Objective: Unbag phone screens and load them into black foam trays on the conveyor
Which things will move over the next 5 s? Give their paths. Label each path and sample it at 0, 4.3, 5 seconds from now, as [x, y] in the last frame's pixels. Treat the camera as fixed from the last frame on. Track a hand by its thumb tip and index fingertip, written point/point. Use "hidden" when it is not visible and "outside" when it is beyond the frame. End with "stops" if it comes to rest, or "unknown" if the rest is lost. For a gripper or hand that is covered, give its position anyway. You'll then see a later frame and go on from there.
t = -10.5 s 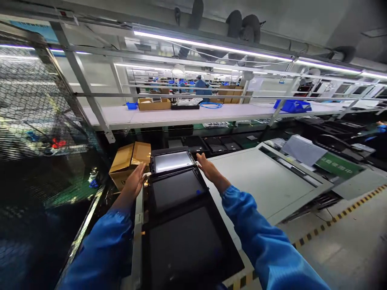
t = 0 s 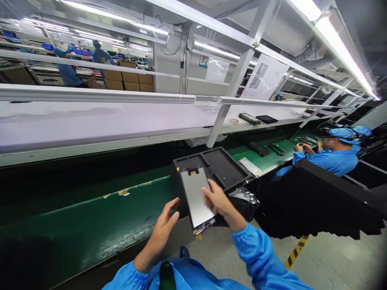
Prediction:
phone screen with silver back: [197, 196] hidden [229, 167]
black phone screen: hidden [23, 182] [131, 221]
right hand: [203, 188]/[202, 181] [27, 180]/[31, 178] [149, 222]/[150, 215]

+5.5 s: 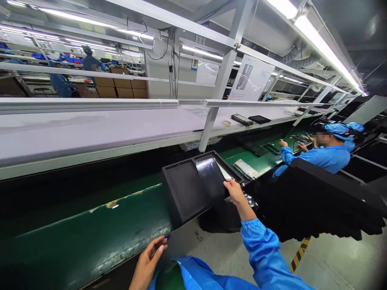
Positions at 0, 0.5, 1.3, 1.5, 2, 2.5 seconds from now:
black phone screen: [212, 176] [215, 172] [216, 169] [218, 174] stops
left hand: [162, 244]/[165, 238] [180, 227]/[178, 227] [178, 248]/[176, 247] unknown
right hand: [221, 181]/[222, 181] [226, 173]/[225, 171] [216, 184]/[219, 175] [231, 194]/[230, 188] [253, 258]/[246, 246] [277, 242]/[270, 235]

